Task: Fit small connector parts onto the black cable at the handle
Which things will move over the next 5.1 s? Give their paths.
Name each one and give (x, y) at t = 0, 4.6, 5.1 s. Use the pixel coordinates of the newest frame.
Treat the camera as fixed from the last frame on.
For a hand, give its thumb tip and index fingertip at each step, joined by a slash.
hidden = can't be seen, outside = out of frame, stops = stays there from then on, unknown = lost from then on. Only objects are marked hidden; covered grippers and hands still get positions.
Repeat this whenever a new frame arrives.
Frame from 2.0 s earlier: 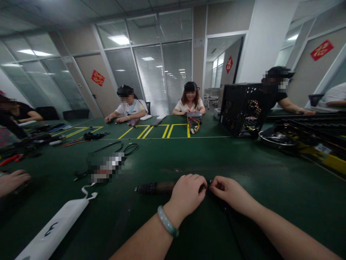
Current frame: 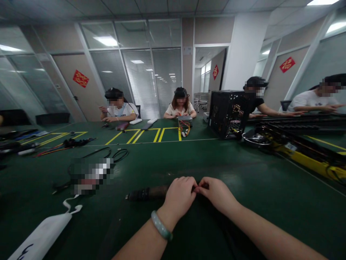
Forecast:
black electric screwdriver with cable: (164, 191) (186, 195) (174, 185)
left hand: (195, 190)/(196, 189) (202, 208)/(197, 193) (196, 193)/(194, 177)

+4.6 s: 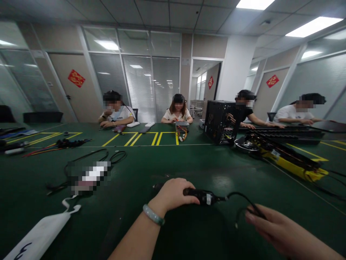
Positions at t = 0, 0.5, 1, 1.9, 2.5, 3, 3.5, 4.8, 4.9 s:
black electric screwdriver with cable: (185, 193) (173, 185) (164, 186) (166, 188) (161, 188) (165, 188) stops
small metal ring connector: hidden hidden hidden (205, 202) (196, 201) (200, 195) (194, 190) stops
left hand: (200, 203)/(195, 192) (194, 191)/(192, 177) (185, 187)/(188, 177) (193, 188)/(192, 183) (185, 192)/(187, 186) (193, 192)/(192, 188) (192, 190)/(191, 188) (194, 189)/(195, 190) (195, 190)/(195, 190)

